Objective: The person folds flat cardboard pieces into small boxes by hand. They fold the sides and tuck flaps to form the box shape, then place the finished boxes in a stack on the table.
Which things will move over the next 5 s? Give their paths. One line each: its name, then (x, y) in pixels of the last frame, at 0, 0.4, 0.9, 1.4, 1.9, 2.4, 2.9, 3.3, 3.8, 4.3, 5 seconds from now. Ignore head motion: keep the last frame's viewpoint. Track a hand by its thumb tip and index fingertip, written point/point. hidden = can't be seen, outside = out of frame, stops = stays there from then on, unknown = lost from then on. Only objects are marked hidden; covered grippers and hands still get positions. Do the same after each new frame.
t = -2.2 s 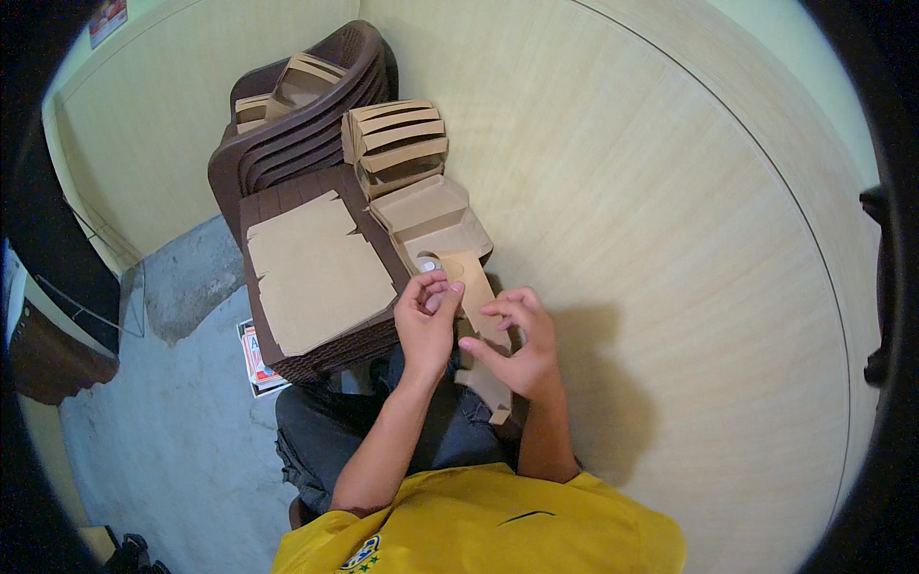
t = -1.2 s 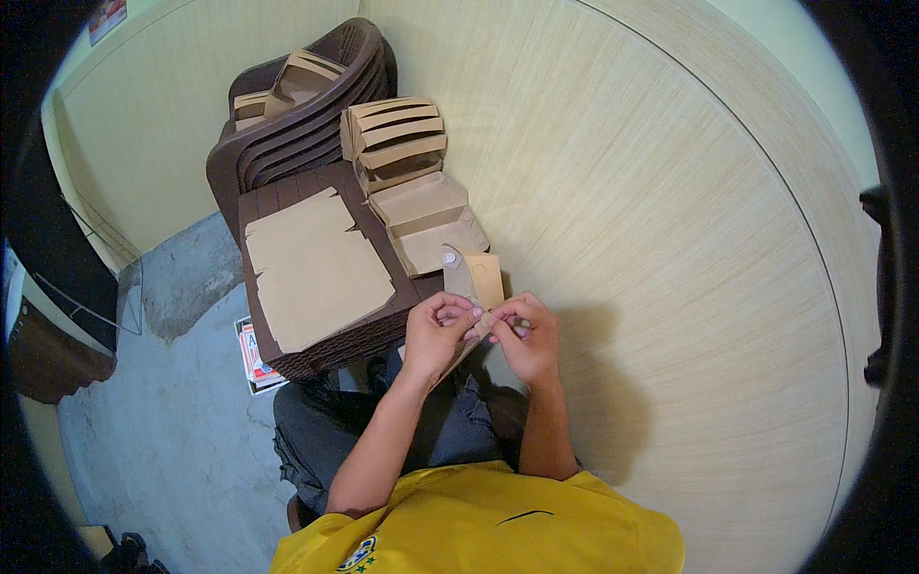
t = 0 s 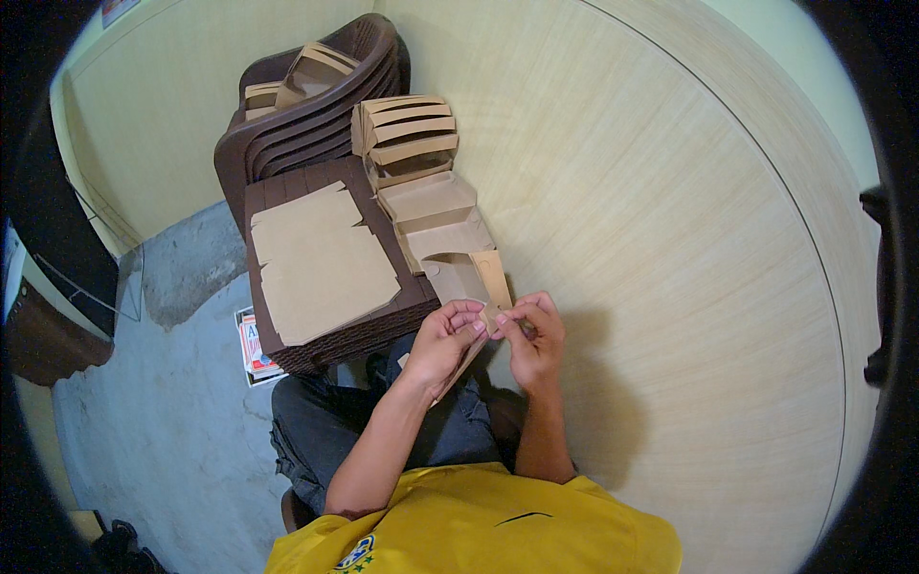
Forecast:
partly folded brown cardboard box: (468, 304) (462, 304) (456, 301) (454, 304) (460, 310) (459, 311) (466, 303) (463, 303) (463, 310) (461, 307) (411, 298)
left hand: (483, 323)/(484, 308) (479, 321)/(480, 309) (467, 315)/(469, 303) (459, 319)/(456, 308) (475, 328)/(469, 316) (473, 332)/(469, 318) (488, 317)/(487, 307) (490, 315)/(490, 305) (492, 319)/(492, 313) (483, 324)/(482, 314) (472, 363)/(481, 347)
right hand: (499, 316)/(502, 319) (492, 316)/(494, 317) (481, 313)/(487, 309) (470, 317)/(475, 313) (481, 328)/(485, 325) (481, 330)/(486, 328) (500, 319)/(502, 315) (503, 317)/(506, 311) (503, 320)/(507, 317) (491, 331)/(491, 321) (544, 331)/(523, 278)

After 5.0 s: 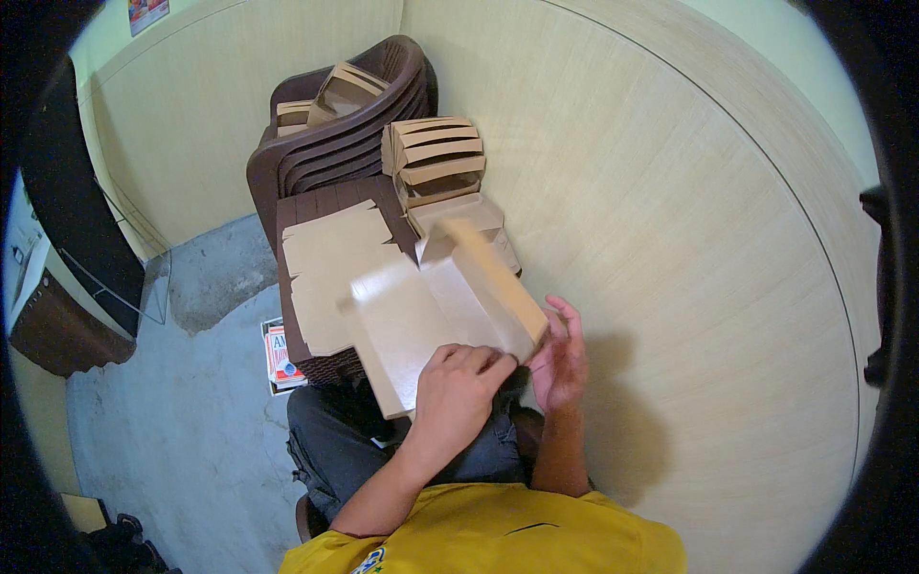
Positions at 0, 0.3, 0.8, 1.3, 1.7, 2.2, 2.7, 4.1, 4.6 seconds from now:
partly folded brown cardboard box: (438, 313) (482, 309) (422, 312) (436, 325) (418, 325) (440, 336) (451, 349) stops
left hand: (495, 377)/(504, 362) (472, 387)/(475, 377) (467, 292)/(455, 290) (482, 317)/(477, 313) (468, 306)/(468, 296) (481, 330)/(481, 323) (490, 338)/(495, 327) (482, 345)/(481, 339) (483, 341)/(484, 333)
right hand: (565, 346)/(546, 297) (551, 313)/(589, 269) (491, 341)/(489, 326) (493, 345)/(505, 326) (495, 334)/(497, 325) (499, 332)/(501, 334) (508, 334)/(511, 339) (493, 342)/(497, 344) (491, 346)/(494, 335)

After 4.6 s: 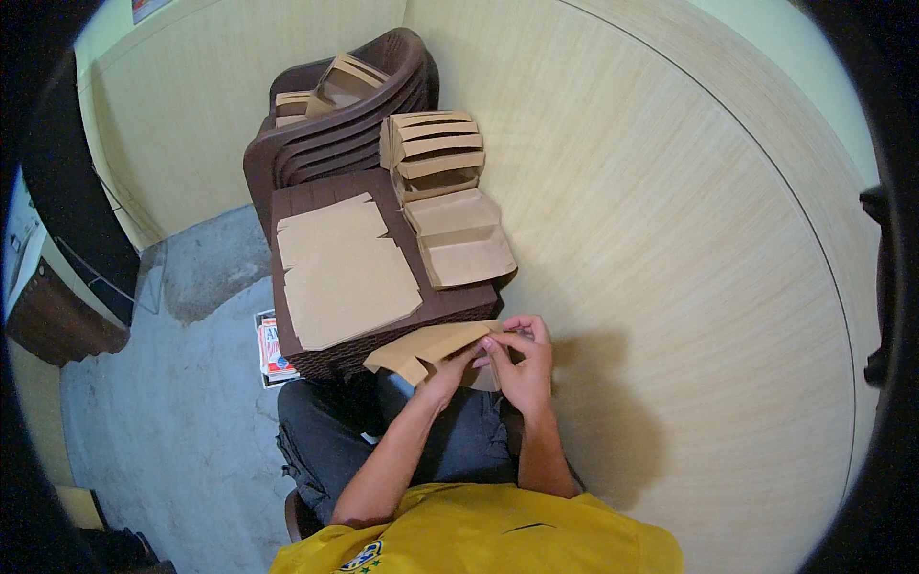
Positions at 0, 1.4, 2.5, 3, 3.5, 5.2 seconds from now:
partly folded brown cardboard box: (442, 352) (419, 364) (436, 371) (434, 368) (437, 371) (453, 382)
left hand: (477, 339)/(479, 332) (458, 336)/(456, 328) (467, 353)/(466, 352) (474, 351)/(471, 351) (460, 348)/(463, 347) (466, 356)/(468, 345)
right hand: (485, 345)/(488, 334) (472, 342)/(474, 336) (488, 338)/(501, 356) (488, 339)/(501, 359) (480, 339)/(502, 358) (465, 357)/(482, 343)

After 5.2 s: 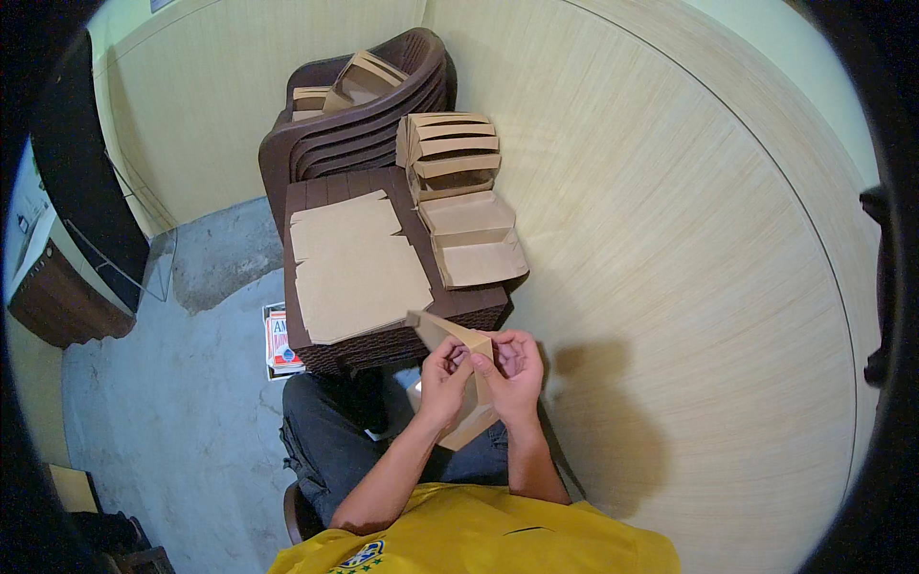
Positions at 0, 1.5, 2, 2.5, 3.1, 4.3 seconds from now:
partly folded brown cardboard box: (459, 379) (431, 310) (454, 278) (442, 284) (420, 301) (423, 307)
left hand: (475, 354)/(477, 343) (483, 333)/(482, 311) (488, 352)/(501, 324) (460, 333)/(453, 326) (474, 346)/(473, 332) (477, 346)/(476, 331)
right hand: (474, 354)/(491, 342) (495, 349)/(499, 335) (511, 335)/(515, 325) (485, 339)/(493, 326) (488, 339)/(490, 330) (491, 333)/(498, 323)

